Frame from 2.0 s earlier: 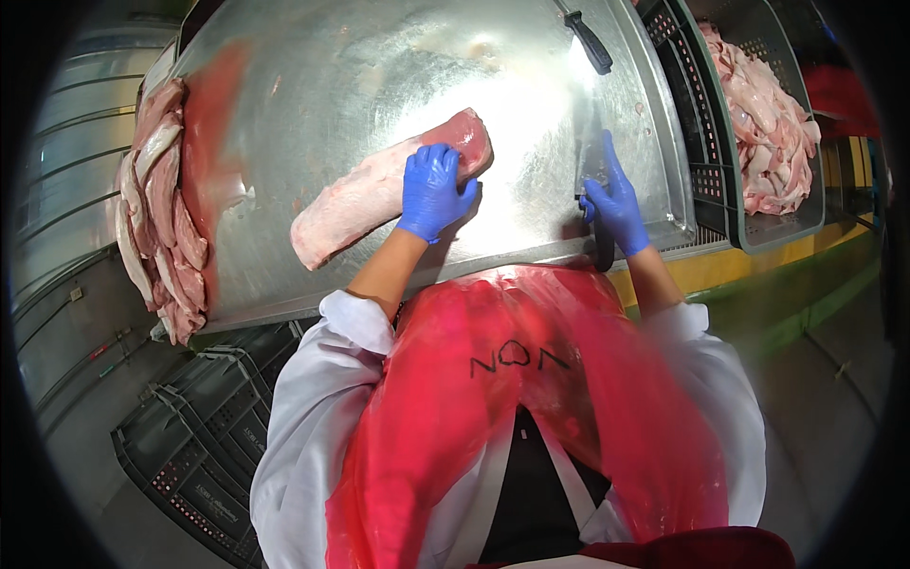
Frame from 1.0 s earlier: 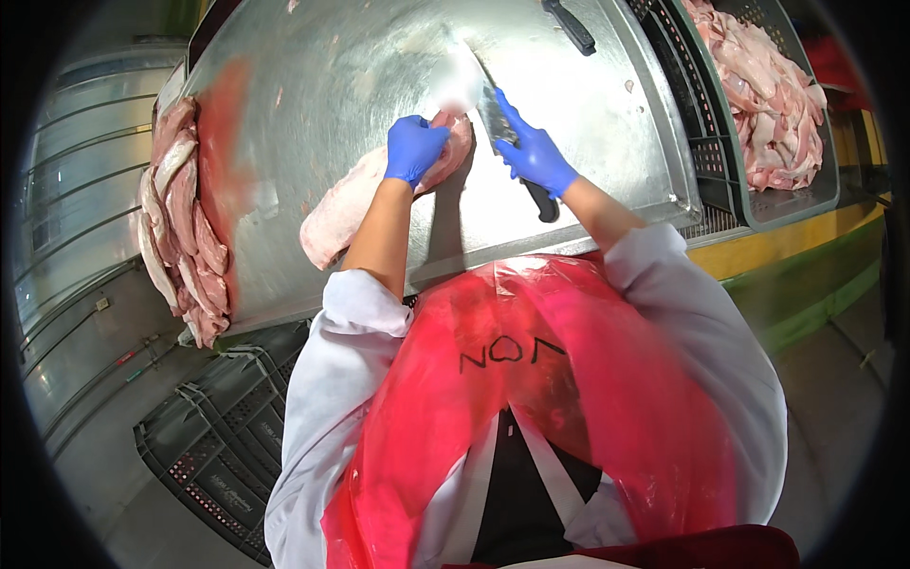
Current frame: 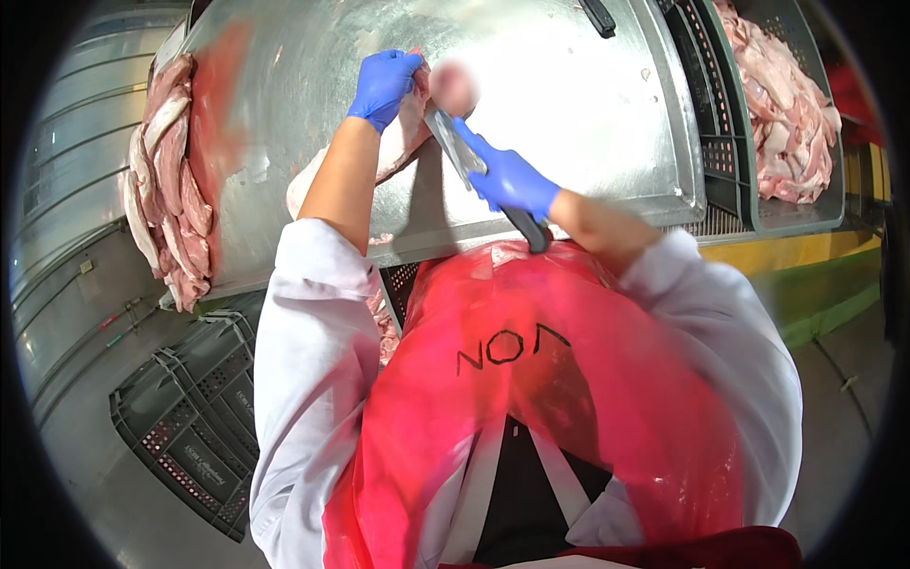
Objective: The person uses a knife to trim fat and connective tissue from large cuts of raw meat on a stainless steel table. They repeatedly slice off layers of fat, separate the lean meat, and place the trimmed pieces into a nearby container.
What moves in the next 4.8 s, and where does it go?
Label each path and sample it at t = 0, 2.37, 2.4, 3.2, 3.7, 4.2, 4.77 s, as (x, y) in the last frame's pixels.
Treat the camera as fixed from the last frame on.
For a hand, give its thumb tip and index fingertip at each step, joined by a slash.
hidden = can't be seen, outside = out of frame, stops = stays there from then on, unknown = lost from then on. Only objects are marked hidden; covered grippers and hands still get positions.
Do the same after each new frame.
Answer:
large black-handled knife: (471, 165) (381, 159) (373, 156) (353, 191) (320, 185) (271, 239) (596, 197)
long pink pork loin: (390, 142) (351, 135) stops
wide pale fat strip: (417, 74) (385, 69) (382, 71) (360, 64) (352, 53) outside (453, 108)
left hand: (421, 56)/(422, 70) outside outside/(311, 3) (202, 13)/(209, 12) (140, 18)/(140, 20) unknown
right hand: (475, 174)/(456, 130) (386, 165)/(369, 134) (382, 162)/(362, 130) (368, 206)/(353, 173) (328, 203)/(337, 201) (315, 247)/(307, 232) (617, 239)/(602, 191)

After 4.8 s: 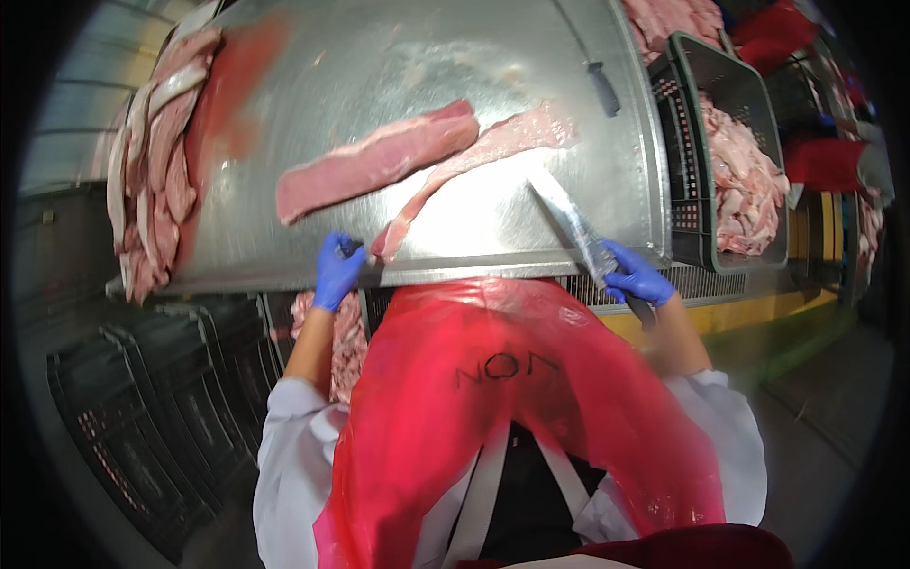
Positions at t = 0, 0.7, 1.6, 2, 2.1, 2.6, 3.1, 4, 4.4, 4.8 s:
large black-handled knife: (587, 245) (434, 217) (651, 242) (640, 269) (631, 260) (590, 230) (552, 181) (452, 180) (427, 185) (411, 142)
long pink pork loin: (377, 161) (377, 161) (377, 161) (377, 161) (377, 161) (377, 161) (404, 163) (392, 160) (384, 156) (376, 160)
wide pale fat strip: (476, 154) (487, 161) (531, 136) (487, 146) (518, 137) (772, 128) hidden hidden hidden hidden
pink fatty meat strip: hidden hidden hidden hidden hidden hidden hidden (449, 99) (440, 89) (420, 95)
left hand: (365, 239)/(349, 229) (414, 231)/(411, 226) (556, 130)/(561, 126) (567, 130)/(581, 115) (636, 116)/(661, 95) (458, 33)/(449, 19) (464, 126)/(458, 122) (451, 97)/(445, 95) (447, 83)/(444, 83) (442, 73)/(445, 76)
right hand: (603, 279)/(591, 241) (478, 228)/(431, 204) (643, 269)/(671, 238) (630, 294)/(657, 266) (622, 287)/(647, 257) (590, 260)/(607, 220) (549, 202)/(570, 162) (448, 198)/(462, 153) (426, 179)/(442, 137) (404, 154)/(422, 117)

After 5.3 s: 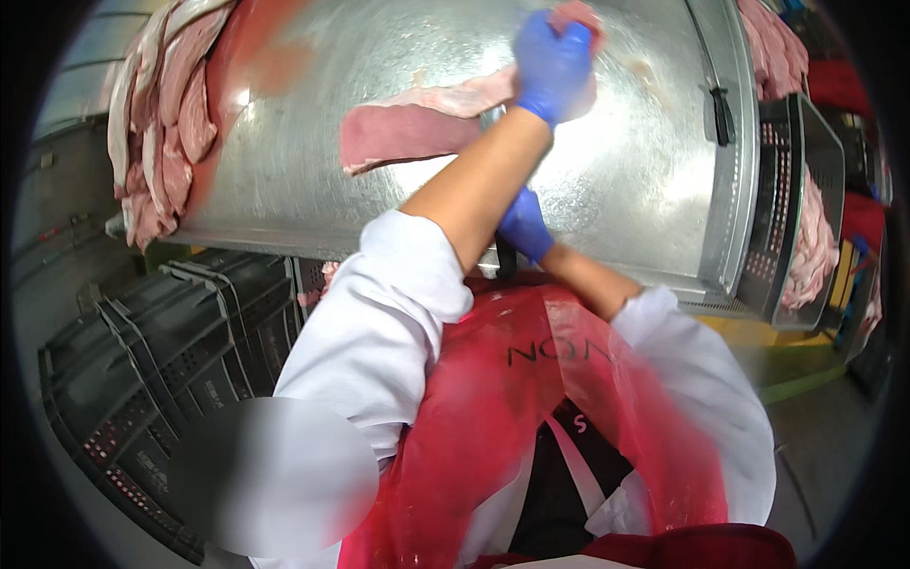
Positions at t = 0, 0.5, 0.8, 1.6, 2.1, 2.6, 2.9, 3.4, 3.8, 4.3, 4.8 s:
large black-handled knife: (505, 235) (498, 103) (475, 103) (382, 188) (592, 264) (633, 233) (679, 231) (688, 234) (600, 250) (619, 221) (645, 214)
long pink pork loin: (462, 125) (467, 97) stops
pink fatty meat strip: (505, 83) (506, 64) (484, 69) (451, 49) (660, 156) (598, 164) (619, 204) (598, 173) (585, 179) (600, 162) (612, 150)
thin pale fat trimming: hidden hidden hidden hidden hidden hidden hidden hidden hidden (554, 202) (524, 182)
left hand: (584, 23)/(588, 20) (588, 13)/(587, 18) outside/(585, 6) outside (540, 177)/(531, 134) (539, 196)/(537, 180) (609, 244)/(609, 233) (539, 162)/(527, 151) (543, 219)/(541, 227) (540, 214)/(532, 206) (486, 201)/(479, 198)
right hand: (485, 182)/(495, 145) (487, 156)/(492, 130) (461, 135)/(474, 100) (397, 175)/(412, 129) (611, 292)/(590, 259) (643, 257)/(638, 223) (684, 244)/(685, 215) (695, 261)/(693, 233) (621, 268)/(603, 242) (642, 255)/(633, 221) (660, 232)/(655, 200)

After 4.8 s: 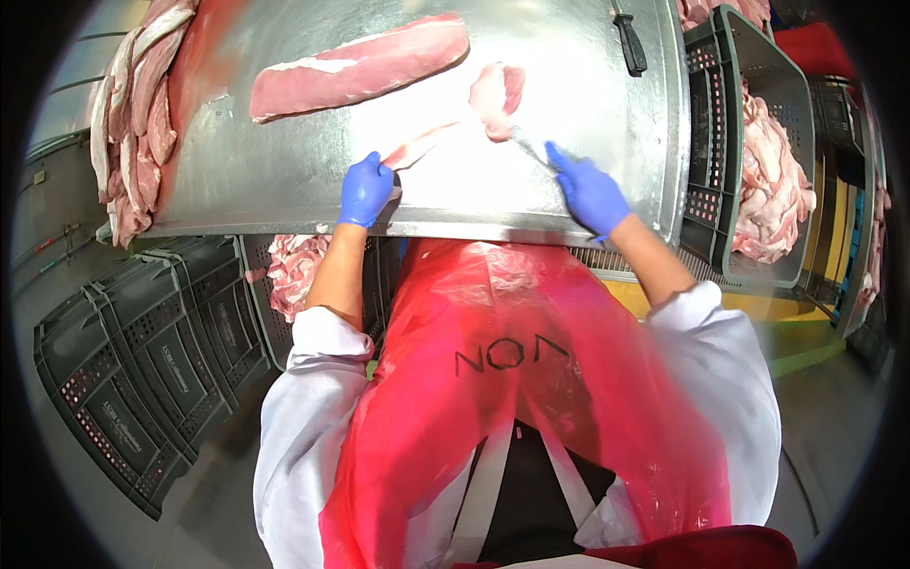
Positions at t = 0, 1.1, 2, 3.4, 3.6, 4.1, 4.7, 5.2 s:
large black-handled knife: (545, 159) (642, 255) (395, 56) (446, 59) (448, 75) (450, 95) (428, 43) (455, 136)
long pink pork loin: (360, 71) (360, 71) (360, 71) (415, 76) (413, 76) (410, 76) (415, 80) (416, 82)
pink fatty meat strip: (496, 98) (517, 60) hidden hidden hidden hidden hidden hidden
left hand: (380, 166)/(378, 165) (537, 99)/(539, 76) (269, 130)/(248, 108) (363, 153)/(348, 141) (362, 153)/(348, 142) (365, 153)/(350, 142) (377, 126)/(353, 127) (374, 169)/(353, 167)
right hand: (565, 177)/(554, 144) (637, 294)/(642, 276) (390, 63)/(403, 19) (445, 71)/(447, 28) (458, 86)/(451, 41) (458, 112)/(451, 70) (441, 64)/(431, 26) (467, 157)/(458, 110)

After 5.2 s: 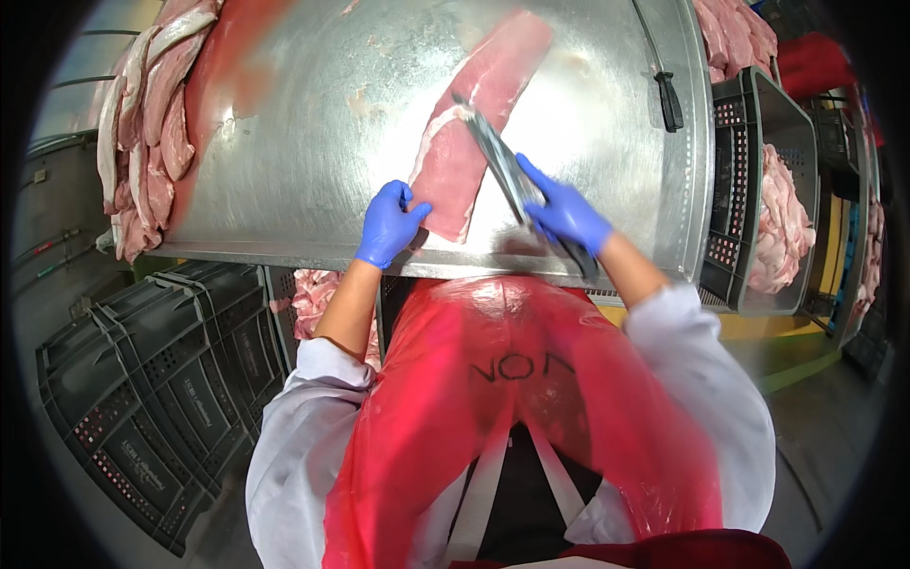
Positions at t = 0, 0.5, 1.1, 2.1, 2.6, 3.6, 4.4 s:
large black-handled knife: (516, 185) (516, 122) (483, 170) (450, 143) (445, 115) (529, 175) (605, 150)
small white sinew strip: (435, 131) (462, 106) (434, 128) (409, 162) (409, 162) hidden hidden
left hand: (426, 208)/(404, 205) (446, 98)/(439, 99) (439, 96)/(439, 100) (420, 143)/(410, 140) (416, 143)/(413, 142) (308, 310)/(292, 282) (531, 37)/(525, 41)
right hand: (528, 206)/(519, 158) (516, 141)/(524, 94) (477, 165)/(467, 131) (453, 161)/(446, 116) (452, 132)/(442, 92) (540, 203)/(528, 153) (593, 174)/(622, 139)

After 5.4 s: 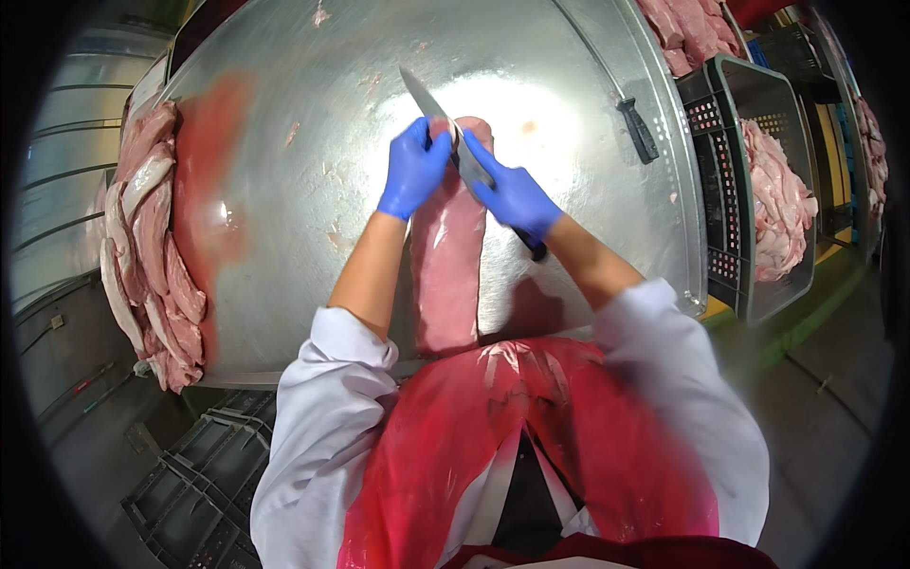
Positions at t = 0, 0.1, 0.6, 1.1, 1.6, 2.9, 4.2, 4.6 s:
large black-handled knife: (469, 164) (496, 221) (489, 203) (486, 263) (506, 263) (655, 279) stops
long pink pork loin: (449, 235) (455, 252) (455, 252) (455, 252) (455, 252) (728, 19) hidden hidden
narrow pink meat strip: (445, 132) (430, 113) (486, 154) (454, 221) (320, 398) hidden hidden hidden
lean pork loin half: hidden hidden hidden hidden hidden (639, 257) outside outside
left hand: (447, 132)/(444, 130) (446, 119)/(445, 114) (508, 127)/(508, 120) (481, 143)/(488, 129) (317, 461)/(313, 451) outside unknown
right hand: (483, 190)/(475, 144) (491, 214)/(484, 165) (494, 224)/(485, 176) (509, 287)/(487, 239) (526, 280)/(493, 235) (653, 308)/(663, 265) (652, 305)/(666, 264) (649, 314)/(667, 274)

